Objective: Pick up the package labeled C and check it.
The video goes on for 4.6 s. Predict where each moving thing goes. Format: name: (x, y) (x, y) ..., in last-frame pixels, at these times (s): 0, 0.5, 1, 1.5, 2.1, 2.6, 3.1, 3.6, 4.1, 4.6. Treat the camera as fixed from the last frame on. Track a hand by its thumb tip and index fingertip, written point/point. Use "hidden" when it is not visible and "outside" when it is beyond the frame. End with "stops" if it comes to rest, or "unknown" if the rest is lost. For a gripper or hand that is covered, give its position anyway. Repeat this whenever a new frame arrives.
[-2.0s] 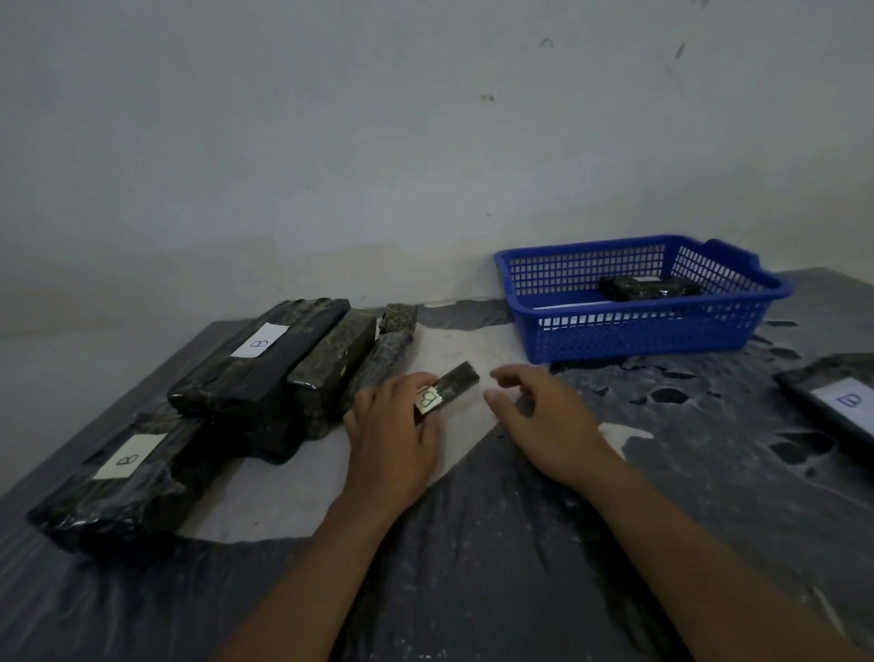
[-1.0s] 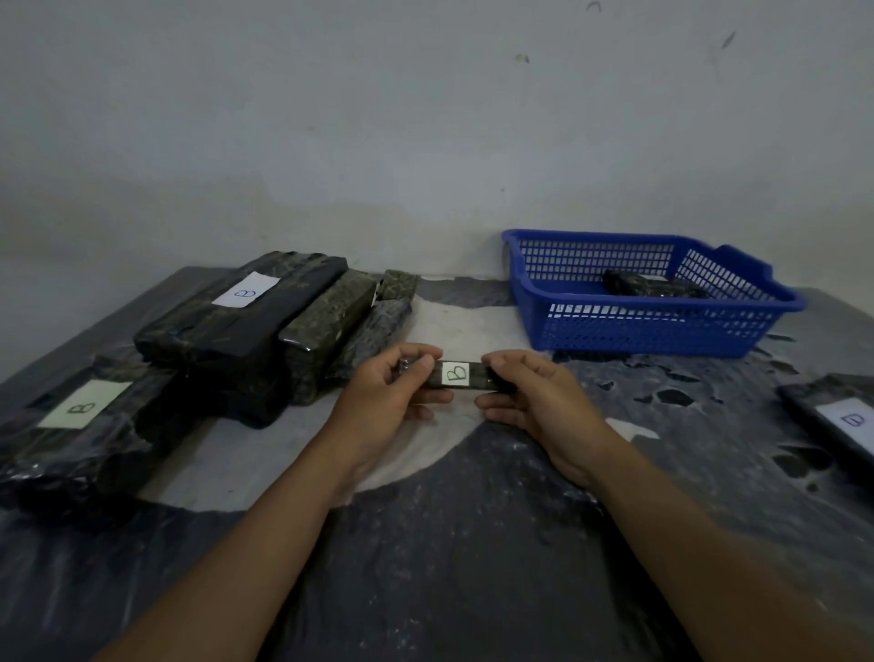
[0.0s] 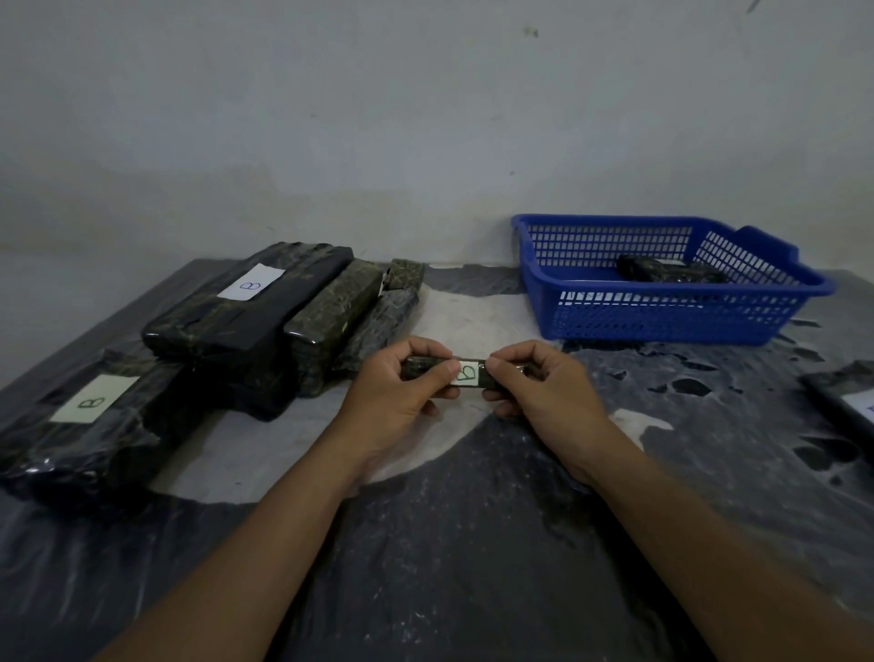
left hand: (458, 367)/(454, 358) (455, 362)/(459, 357) (450, 365)/(452, 349) (434, 350)/(445, 335) (438, 358)/(440, 341) (447, 362)/(444, 350) (455, 367)/(460, 361) (443, 372)/(441, 329) (437, 357)/(448, 343) (444, 359)/(450, 349)
right hand: (489, 363)/(490, 365) (474, 366)/(493, 366) (488, 370)/(490, 357) (501, 359)/(490, 347) (512, 351)/(498, 338) (499, 357)/(495, 349) (475, 369)/(495, 365) (522, 337)/(497, 341) (503, 349)/(491, 338) (496, 356)/(492, 349)

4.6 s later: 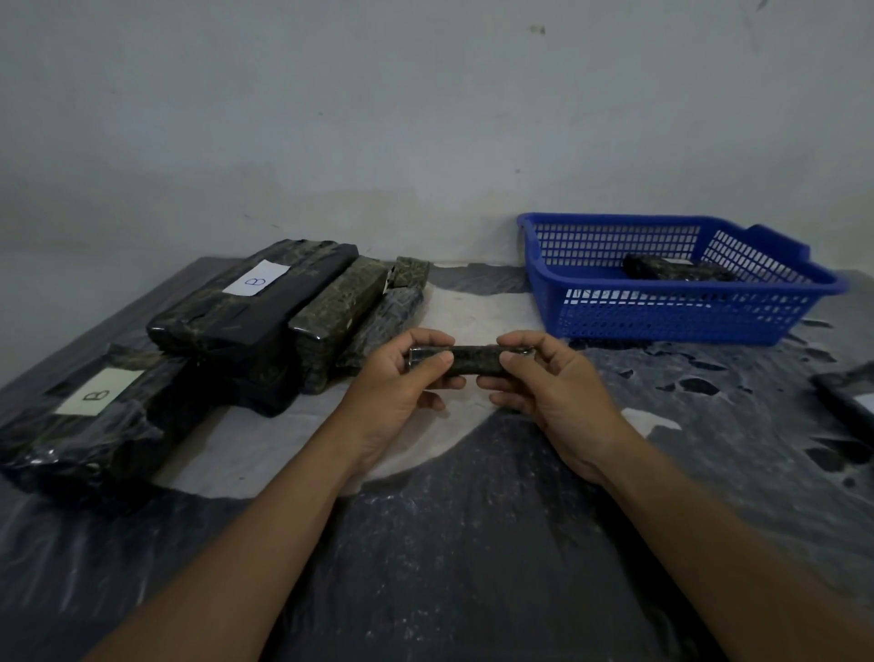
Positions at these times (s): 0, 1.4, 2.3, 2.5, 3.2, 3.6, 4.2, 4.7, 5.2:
left hand: (449, 356)/(454, 345) (444, 351)/(450, 340) (458, 353)/(455, 348) (452, 345)/(461, 347) (442, 352)/(457, 337) (441, 345)/(449, 334) (466, 344)/(480, 337) (478, 363)/(497, 341) (475, 359)/(496, 345)
right hand: (500, 352)/(497, 345) (522, 334)/(499, 332) (494, 351)/(492, 350) (494, 352)/(497, 350) (496, 346)/(496, 338) (492, 356)/(494, 321) (510, 338)/(475, 338) (489, 358)/(469, 355) (486, 363)/(470, 353)

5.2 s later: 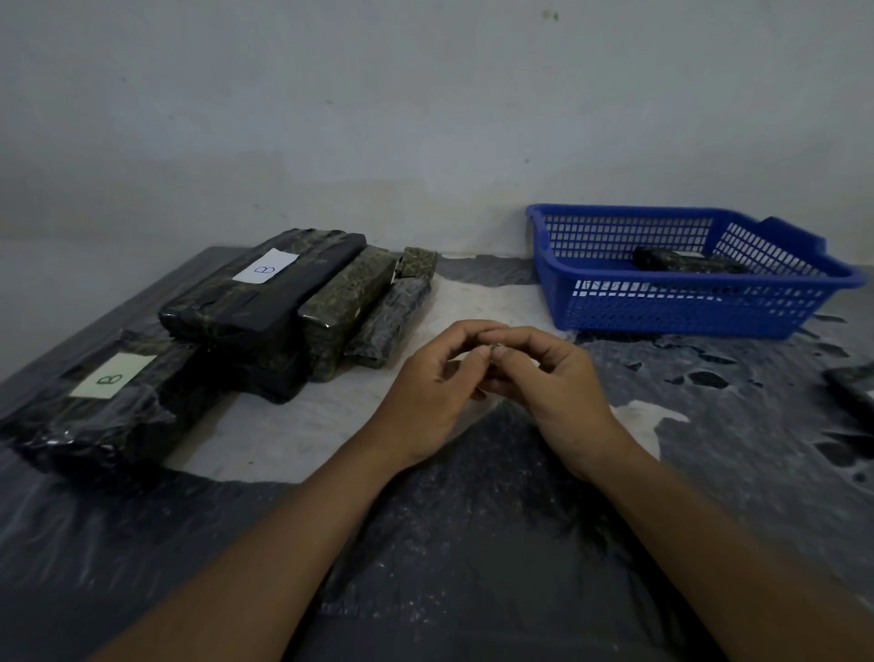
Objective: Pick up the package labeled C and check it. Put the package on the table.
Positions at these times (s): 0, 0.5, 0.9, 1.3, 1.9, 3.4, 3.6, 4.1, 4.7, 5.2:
slim dark wrapped bar with small label: (488, 355) (458, 327) (467, 330) (489, 337) (502, 344) (450, 338) (459, 335) (557, 368) (851, 422) (858, 425)
left hand: (483, 349)/(504, 335) (398, 314)/(440, 307) (407, 301)/(444, 319) (469, 336)/(457, 297) (491, 339)/(489, 338) (391, 316)/(443, 323) (393, 312)/(441, 315) (486, 351)/(500, 342) (533, 432)/(537, 398) (522, 422)/(529, 397)
right hand: (494, 352)/(478, 343) (531, 317)/(516, 316) (518, 322)/(486, 320) (504, 336)/(496, 310) (511, 337)/(483, 332) (490, 357)/(489, 347) (492, 374)/(502, 357) (576, 418)/(600, 414) (856, 453)/outside (803, 449)/(853, 427)

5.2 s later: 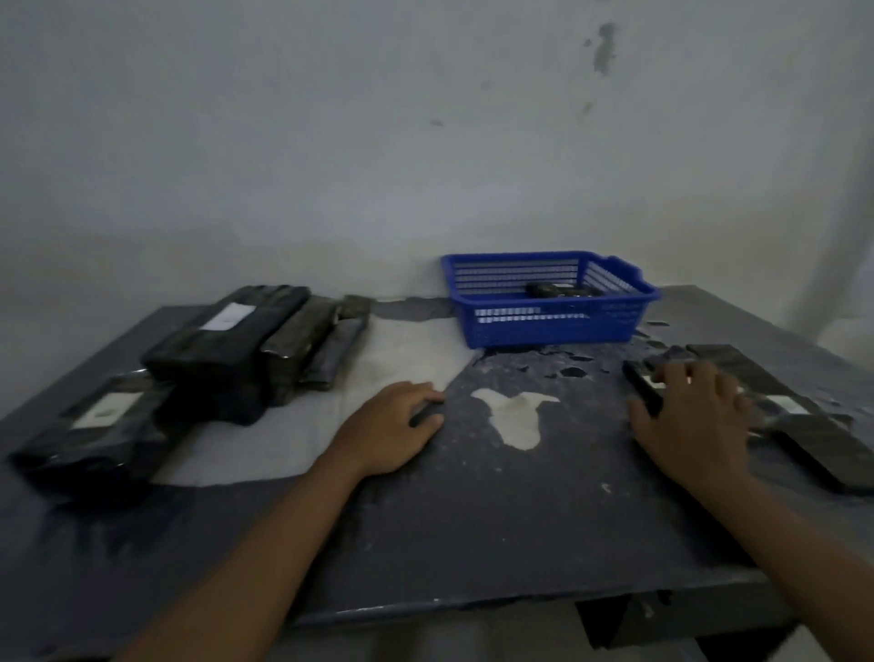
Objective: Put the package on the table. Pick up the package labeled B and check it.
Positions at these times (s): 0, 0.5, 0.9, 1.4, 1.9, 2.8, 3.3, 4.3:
olive-green wrapped brick labeled B: (296, 344) (296, 344) (296, 344) (383, 286) (448, 329) (414, 354) stops
left hand: (439, 414)/(444, 398) (375, 382)/(386, 366) (304, 347)/(274, 316) (362, 334)/(370, 295) (404, 345)/(387, 305) (383, 339)/(387, 335) (381, 334)/(391, 332) (387, 332)/(393, 336)
right hand: (621, 408)/(648, 389) (395, 395)/(409, 373) (395, 394)/(409, 372) (463, 328)/(438, 333) (489, 332)/(497, 322) (461, 325)/(455, 314) (455, 327)/(453, 317) (426, 348)/(457, 321)

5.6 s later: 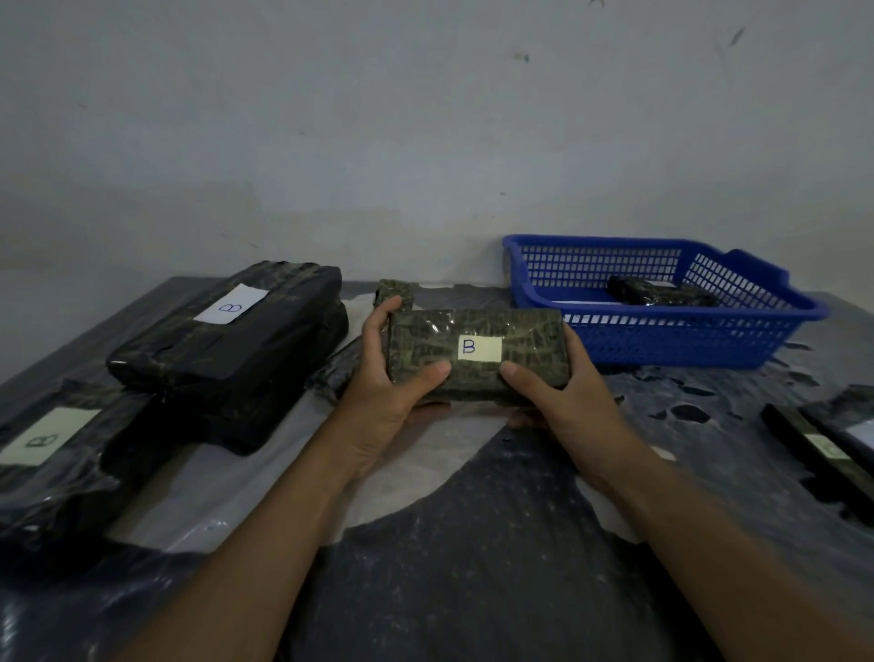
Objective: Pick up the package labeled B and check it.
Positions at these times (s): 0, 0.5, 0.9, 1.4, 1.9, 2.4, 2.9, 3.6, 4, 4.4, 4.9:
left hand: (451, 369)/(407, 299) (454, 368)/(414, 302) (453, 368)/(415, 303) (389, 327)/(405, 306) (424, 329)/(438, 332) (437, 341)/(431, 338) (449, 350)/(435, 336) (429, 333)/(431, 333) (417, 329)/(429, 334) stops
right hand: (501, 367)/(535, 319) (495, 367)/(526, 333) (500, 357)/(525, 333) (509, 369)/(547, 293) (532, 341)/(521, 341) (522, 344)/(519, 343) (505, 349)/(520, 345) (503, 350)/(518, 342) (535, 331)/(518, 337) (525, 336)/(521, 334) (543, 329)/(517, 333)

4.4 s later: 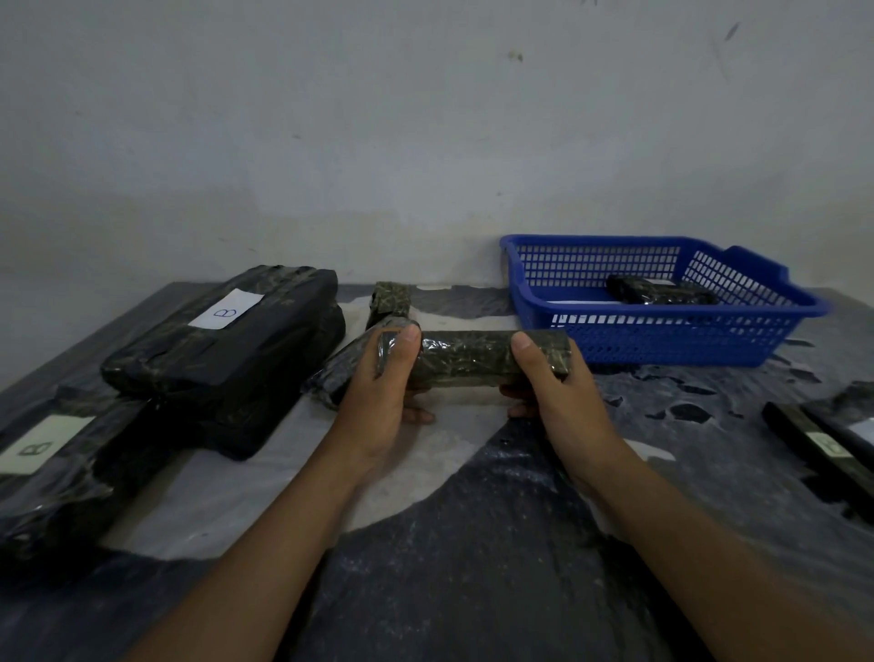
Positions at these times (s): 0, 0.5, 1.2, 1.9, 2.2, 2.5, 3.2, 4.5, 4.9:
olive-green wrapped brick labeled B: (472, 358) (468, 358) (476, 366) (471, 366) (469, 362) (473, 360) (463, 339) (477, 362) (470, 363)
left hand: (413, 324)/(425, 332) (412, 325)/(424, 332) (449, 364)/(420, 319) (450, 376)/(411, 319) (441, 364)/(406, 323) (446, 370)/(414, 325) (404, 317)/(403, 324) (468, 356)/(429, 339) (411, 322)/(422, 334)
right hand: (521, 337)/(517, 335) (539, 329)/(514, 334) (500, 350)/(530, 324) (479, 380)/(536, 317) (503, 359)/(531, 310) (512, 345)/(528, 323) (552, 335)/(520, 332) (481, 360)/(517, 348) (520, 339)/(515, 344)

